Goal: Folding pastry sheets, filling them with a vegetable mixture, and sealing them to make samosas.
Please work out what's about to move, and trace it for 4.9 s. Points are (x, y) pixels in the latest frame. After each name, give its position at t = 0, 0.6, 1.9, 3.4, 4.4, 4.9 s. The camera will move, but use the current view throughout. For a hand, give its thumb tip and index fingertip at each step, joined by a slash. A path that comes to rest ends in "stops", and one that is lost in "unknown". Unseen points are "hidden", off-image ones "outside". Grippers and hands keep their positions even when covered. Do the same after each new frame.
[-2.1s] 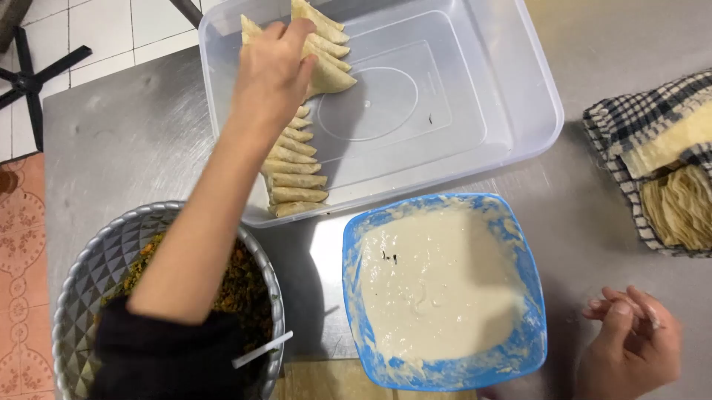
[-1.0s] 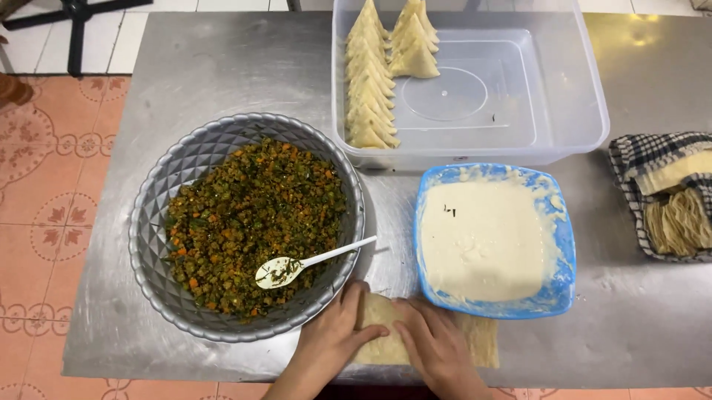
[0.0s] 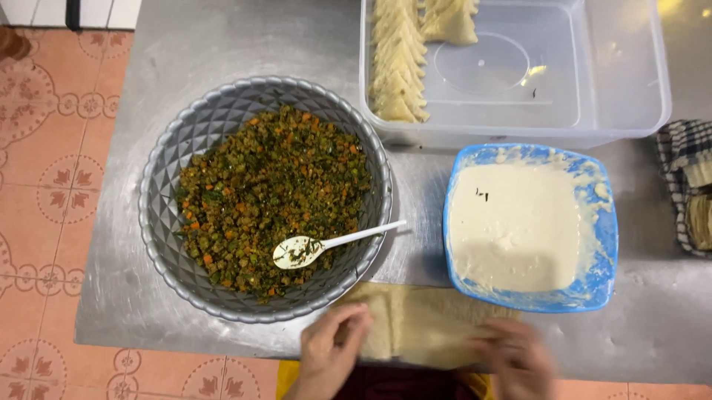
pastry sheet folded into a samosa: (417, 330) (433, 328) (421, 321) (229, 308) (193, 246) (194, 245)
white plastic spoon: (330, 242) (330, 242) (330, 242) (330, 242) (350, 232) (319, 266)
left hand: (370, 325)/(367, 309) (429, 340)/(430, 305) (419, 363)/(405, 344) (244, 332)/(290, 307) (251, 254)/(251, 243) (253, 253)/(249, 242)
right hand: (479, 341)/(483, 337) (448, 351)/(480, 321) (412, 348)/(421, 269) (369, 273)/(360, 251) (375, 233)/(359, 239) (353, 251)/(332, 264)

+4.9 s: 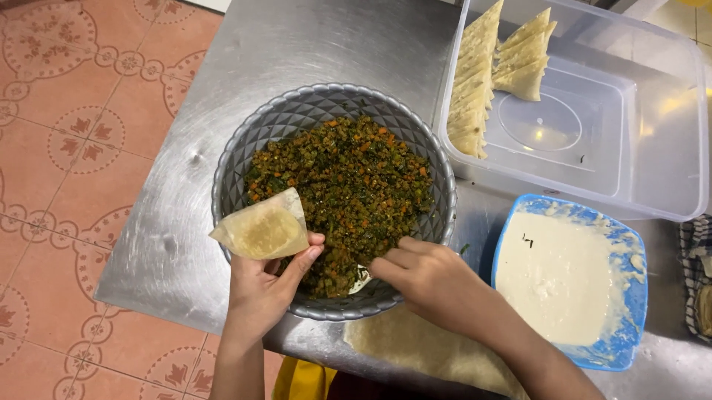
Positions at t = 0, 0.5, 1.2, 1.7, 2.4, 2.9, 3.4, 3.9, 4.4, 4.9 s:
pastry sheet folded into a samosa: (264, 229) (266, 228) (305, 229) (284, 223) (289, 226) (333, 234) (345, 242) (358, 265) (381, 261) (380, 253)
white plastic spoon: (369, 276) (359, 274) (420, 250) (375, 243) (384, 234) (405, 220) (418, 212) (431, 267) stops
left hand: (318, 249)/(317, 238) (318, 247)/(317, 236) (319, 246)/(312, 215) (317, 237)/(298, 210) (319, 243)/(301, 211) (341, 257)/(340, 244) (369, 269)/(360, 236) (380, 287)/(369, 241) (324, 226)/(329, 193) (417, 323)/(385, 266)
right hand: (410, 268)/(390, 277) (396, 266)/(381, 282) (448, 243)/(442, 247) (407, 233)/(388, 240) (402, 228)/(402, 230) (449, 213)/(445, 219) (474, 209)/(481, 224) (377, 315)/(387, 257) (393, 293)/(379, 249) (382, 293)/(388, 244)

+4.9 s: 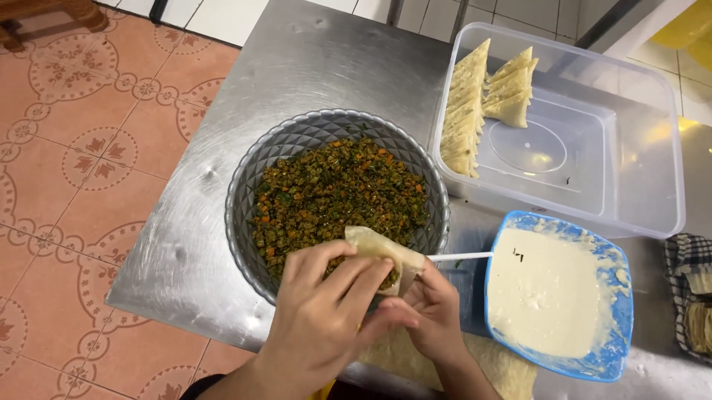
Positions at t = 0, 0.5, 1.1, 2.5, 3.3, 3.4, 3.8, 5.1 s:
pastry sheet folded into a samosa: (384, 259) (392, 267) (379, 266) (401, 317) (388, 287) (388, 286) (383, 281) (364, 282)
left hand: (417, 318)/(388, 268) (383, 302)/(395, 285) (379, 287)/(393, 263) (367, 350)/(374, 344) (377, 319)/(370, 303) (374, 312)/(368, 300) (369, 320)/(350, 252) (376, 293)/(374, 275)
right hand: (385, 298)/(390, 254) (400, 290)/(395, 260) (387, 291)/(398, 259) (429, 293)/(427, 244) (405, 318)/(416, 255) (400, 317)/(413, 256) (396, 309)/(416, 266) (359, 325)/(364, 280)

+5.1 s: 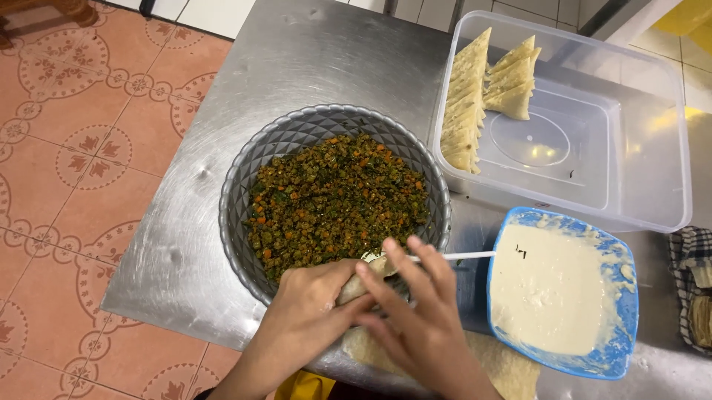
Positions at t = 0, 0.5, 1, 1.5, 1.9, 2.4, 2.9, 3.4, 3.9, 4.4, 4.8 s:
pastry sheet folded into a samosa: (362, 282) (362, 273) (357, 264) (404, 275) (484, 341) (466, 352) (473, 338) (452, 325) (457, 321) (455, 319) (445, 308)
left hand: (374, 293)/(372, 275) (372, 286)/(361, 265) (370, 283)/(352, 261) (419, 298)/(415, 255) (499, 362)/(507, 308) (487, 384)/(499, 323) (482, 371)/(479, 296) (461, 353)/(457, 283) (470, 346)/(462, 284) (462, 330)/(464, 300) (454, 322)/(453, 286)
right hand: (357, 327)/(361, 281) (384, 306)/(387, 266) (535, 295)/(528, 269) (649, 339)/(558, 308) (610, 375)/(493, 334) outside/(484, 358) (484, 381)/(488, 328) (494, 349)/(496, 315) (521, 345)/(522, 322) (502, 329)/(513, 318) (473, 323)/(497, 317)

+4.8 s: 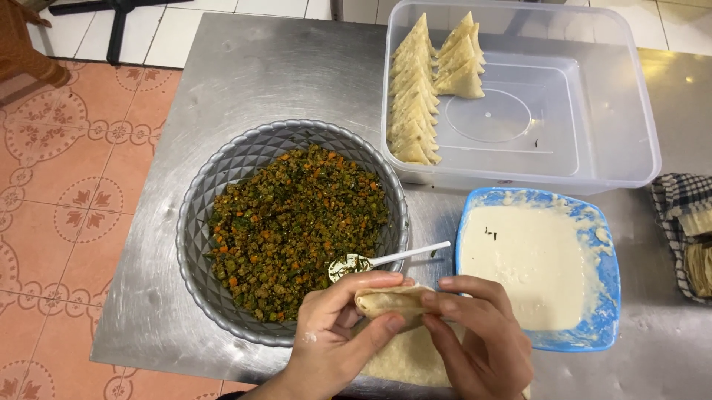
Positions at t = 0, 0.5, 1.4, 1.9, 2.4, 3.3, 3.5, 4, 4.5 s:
pastry sheet folded into a samosa: (394, 306) (423, 354) (402, 347) (401, 345) (407, 340) (402, 317) (400, 310) (391, 298) (390, 302)
left hand: (401, 319)/(399, 282) (417, 392)/(433, 320) (411, 369)/(409, 321) (414, 363)/(409, 319) (412, 355)/(403, 312) (382, 310)/(385, 303) (378, 305)/(380, 291) (397, 319)/(394, 276) (391, 313)/(398, 280)
right hand: (426, 315)/(444, 307) (459, 326)/(470, 326) (430, 340)/(439, 329) (429, 339)/(433, 331) (429, 320)/(435, 311) (415, 322)/(435, 292) (413, 317)/(428, 285) (513, 266)/(511, 239) (588, 269)/(559, 257)

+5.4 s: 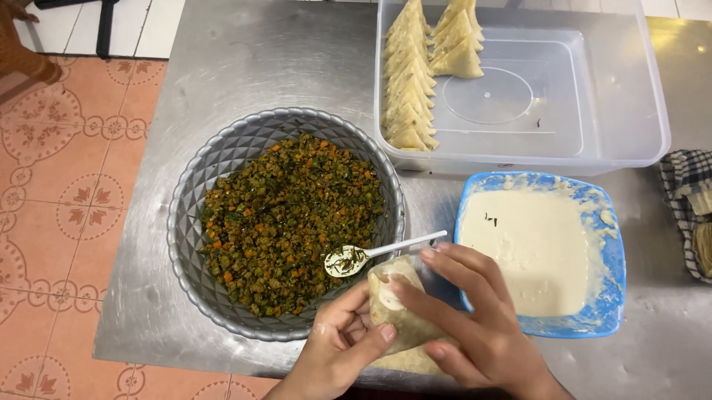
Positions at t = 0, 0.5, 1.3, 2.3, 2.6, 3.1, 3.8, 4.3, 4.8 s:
pastry sheet folded into a samosa: (403, 306) (407, 313) (422, 314) (412, 314) (414, 295) (486, 51) (466, 69) (461, 72) (461, 72)
left hand: (395, 327)/(405, 289) (395, 334)/(405, 297) (396, 306)/(418, 295) (408, 340)/(405, 294) (405, 320)/(400, 284) (467, 51)/(462, 41) (456, 68)/(459, 48) (491, 155)/(481, 142) (414, 338)/(409, 321)
right hand: (437, 351)/(402, 292) (497, 376)/(460, 325) (445, 313)/(447, 285) (447, 333)/(446, 280) (445, 319)/(458, 270) (691, 295)/(703, 276) (655, 283)/(659, 269) (665, 284)/(676, 278) (431, 355)/(447, 331)

